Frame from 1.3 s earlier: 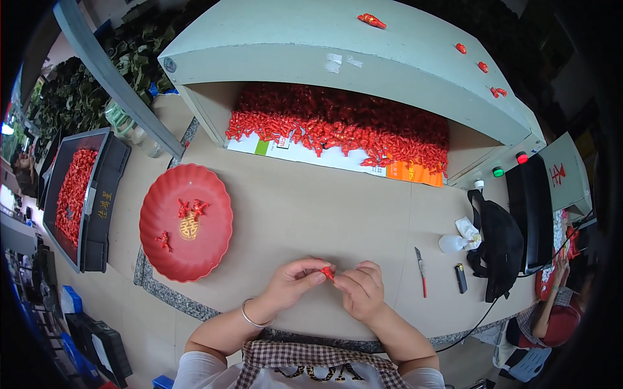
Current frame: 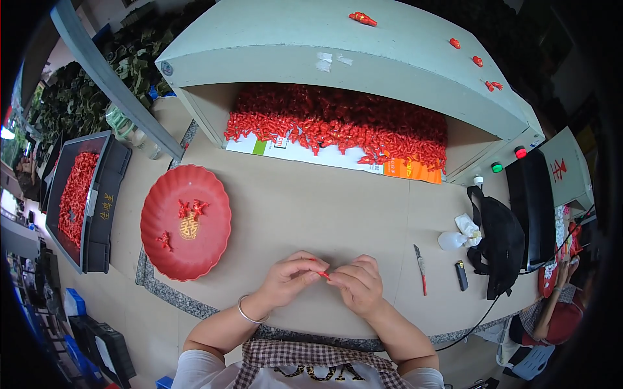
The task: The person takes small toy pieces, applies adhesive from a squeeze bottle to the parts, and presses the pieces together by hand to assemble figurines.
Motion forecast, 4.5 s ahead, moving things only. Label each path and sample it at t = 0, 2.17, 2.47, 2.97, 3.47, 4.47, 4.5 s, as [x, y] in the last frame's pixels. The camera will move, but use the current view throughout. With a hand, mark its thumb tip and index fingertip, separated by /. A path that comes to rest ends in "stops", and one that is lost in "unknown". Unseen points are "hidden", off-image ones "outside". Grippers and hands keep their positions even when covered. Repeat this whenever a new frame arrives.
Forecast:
red toy figurine with limbs: [323, 275] [326, 265] [324, 267] [324, 268] [323, 267] [324, 261] [324, 261]
left hand: [317, 276]/[324, 269] [321, 272]/[328, 255] [320, 273]/[328, 258] [320, 273]/[328, 259] [319, 272]/[326, 258] [317, 268]/[322, 253] [318, 268]/[322, 252]

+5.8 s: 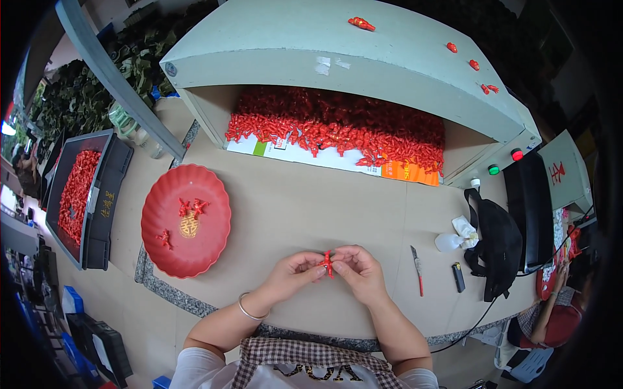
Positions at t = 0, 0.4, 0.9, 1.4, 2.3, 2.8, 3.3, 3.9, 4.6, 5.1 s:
red toy figurine with limbs: [327, 264] [329, 268] [327, 271] [328, 272] [326, 273] [326, 272] [326, 272] [323, 262] [317, 258] [237, 229]
right hand: [338, 262]/[337, 250] [339, 259]/[337, 256] [336, 263]/[335, 259] [336, 263]/[335, 260] [335, 263]/[334, 260] [335, 264]/[334, 260] [334, 263]/[334, 260] [335, 265]/[335, 258] [351, 263]/[352, 250] [455, 260]/[471, 251]

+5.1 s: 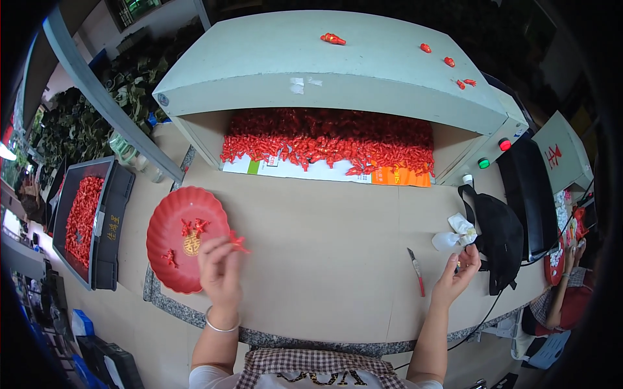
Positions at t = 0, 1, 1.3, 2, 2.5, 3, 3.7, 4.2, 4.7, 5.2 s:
red toy figurine with limbs: [237, 244] [181, 243] stops
white squeeze glue bottle: [444, 241] [445, 241] [441, 250] [349, 270] [367, 272] [362, 279] stops
red toy figurine body: [353, 172] [353, 182] [339, 238] [318, 270] stops
left hand: [238, 254]/[234, 246] [348, 187]/[350, 178] [333, 240]/[337, 233] [318, 275]/[323, 259] [313, 274]/[320, 254] stops
right hand: [454, 256]/[469, 246] [439, 243]/[448, 238] [442, 250]/[449, 238] [354, 273]/[353, 252] [363, 280]/[370, 263] [356, 285]/[369, 269] [351, 286]/[367, 269] stops

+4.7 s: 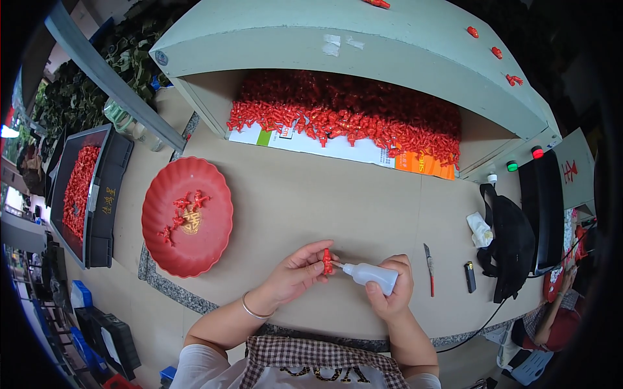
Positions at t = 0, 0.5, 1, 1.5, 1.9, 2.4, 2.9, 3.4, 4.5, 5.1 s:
white squeeze glue bottle: [374, 277] [372, 276] [373, 277] [375, 276] [387, 265] [400, 250] [462, 237] stops
red toy figurine body: [327, 263] [327, 262] [327, 262] [327, 261] [326, 263] [327, 261] [326, 263] [323, 263] [318, 256] [335, 250]

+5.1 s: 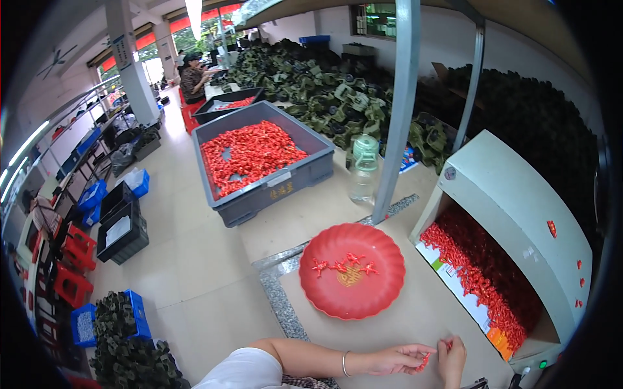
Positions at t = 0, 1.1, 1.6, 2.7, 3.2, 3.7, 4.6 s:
red toy figurine body: [423, 363] [412, 373] stops
left hand: [419, 360]/[435, 350] [406, 374]/[420, 367] [406, 375]/[420, 369] [410, 376]/[420, 372] [410, 376]/[421, 371] [408, 375]/[419, 370] [408, 373]/[416, 367]
right hand: [444, 343]/[446, 345] [419, 387]/[426, 384] [414, 385]/[421, 381] [414, 383]/[422, 381] [412, 383]/[422, 379] [412, 381]/[422, 377] [412, 377]/[420, 376]

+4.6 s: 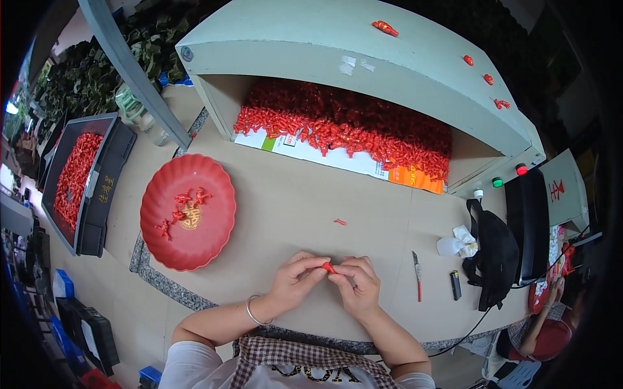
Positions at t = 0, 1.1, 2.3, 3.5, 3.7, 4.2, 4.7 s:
white squeeze glue bottle: [448, 246] [448, 246] [448, 246] [448, 246] [448, 246] [448, 246] [416, 261]
right hand: [330, 275]/[337, 269] [335, 271]/[340, 267] [330, 273]/[336, 267] [342, 267]/[344, 257] [352, 269]/[356, 258] [445, 251]/[461, 243] [414, 267]/[416, 249]

